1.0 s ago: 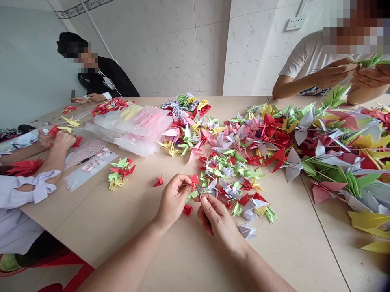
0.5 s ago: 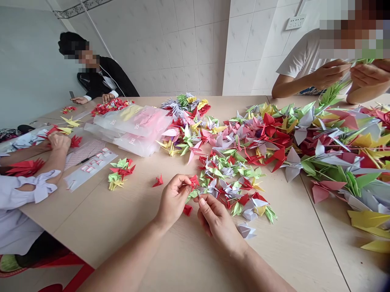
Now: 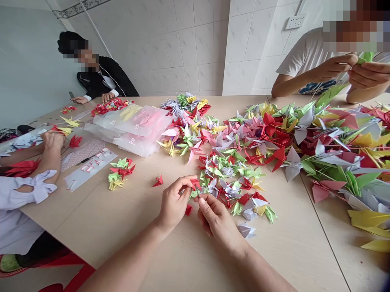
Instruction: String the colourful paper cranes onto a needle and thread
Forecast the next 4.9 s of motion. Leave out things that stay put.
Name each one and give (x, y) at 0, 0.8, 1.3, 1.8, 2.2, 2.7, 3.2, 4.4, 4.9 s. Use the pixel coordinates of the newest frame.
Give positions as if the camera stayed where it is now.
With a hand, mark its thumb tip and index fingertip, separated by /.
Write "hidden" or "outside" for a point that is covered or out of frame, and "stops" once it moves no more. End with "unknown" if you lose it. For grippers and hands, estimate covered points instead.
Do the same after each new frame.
small red paper crane: (195, 184) (193, 178) (191, 179) (193, 183) (186, 183) (188, 184) (189, 184) stops
small metal thread snips: (199, 196) (201, 195) (202, 191) (207, 191) (205, 191) (206, 199) stops
left hand: (191, 186)/(193, 188) (193, 182)/(193, 179) (193, 182)/(192, 180) (195, 184)/(197, 182) (185, 184)/(186, 185) (184, 184)/(188, 186) stops
right hand: (199, 198)/(197, 206) (201, 199)/(199, 206) (203, 195)/(201, 202) (206, 192)/(205, 196) (203, 193)/(202, 193) (202, 202)/(201, 200) (199, 202)/(197, 200) (200, 201)/(202, 209) (200, 200)/(202, 208)

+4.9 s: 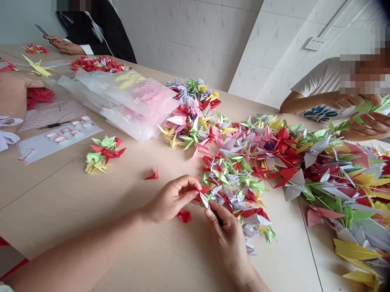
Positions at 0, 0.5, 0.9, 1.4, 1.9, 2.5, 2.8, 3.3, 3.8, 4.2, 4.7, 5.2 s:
right hand: (207, 210)/(206, 218) (206, 211)/(202, 212) (206, 211)/(202, 214) (206, 211)/(200, 205) (206, 211)/(200, 208) (206, 211)/(203, 214) (206, 212)/(203, 216) (210, 209)/(206, 211) (210, 209)/(206, 206) (211, 209)/(206, 204) (205, 210)/(201, 203) (207, 210)/(202, 212)

